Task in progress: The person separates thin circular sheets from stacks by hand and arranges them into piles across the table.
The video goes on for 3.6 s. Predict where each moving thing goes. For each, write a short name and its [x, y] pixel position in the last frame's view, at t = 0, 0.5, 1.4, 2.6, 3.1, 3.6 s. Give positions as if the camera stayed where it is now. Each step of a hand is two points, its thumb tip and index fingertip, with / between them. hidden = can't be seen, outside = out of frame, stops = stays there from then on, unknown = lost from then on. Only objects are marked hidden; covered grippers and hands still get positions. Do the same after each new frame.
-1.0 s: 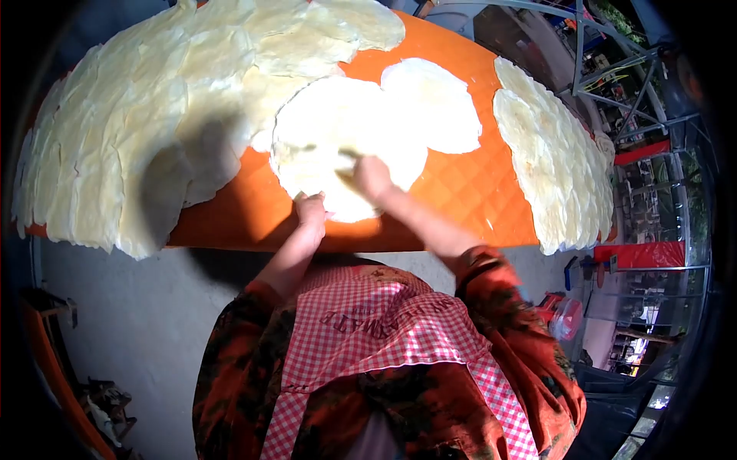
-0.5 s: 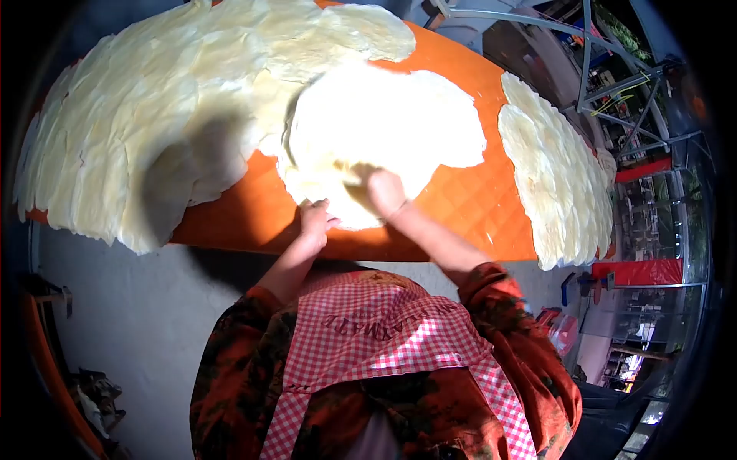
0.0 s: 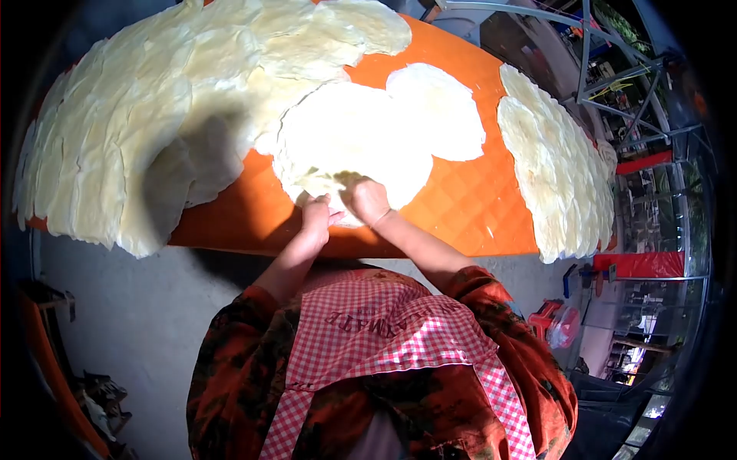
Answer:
stack of thin round cream sheets: [352, 151] [353, 152] [352, 152] [351, 151] [354, 152] [336, 175]
left hand: [327, 195]/[329, 191] [321, 192]/[329, 188] [329, 211]/[331, 202] [305, 202]/[307, 198] [320, 192]/[307, 172] [281, 231]/[279, 221]
right hand: [347, 191]/[342, 177] [348, 184]/[346, 164] [354, 213]/[350, 192] [351, 199]/[347, 182] [349, 216]/[352, 189] [395, 188]/[384, 190]

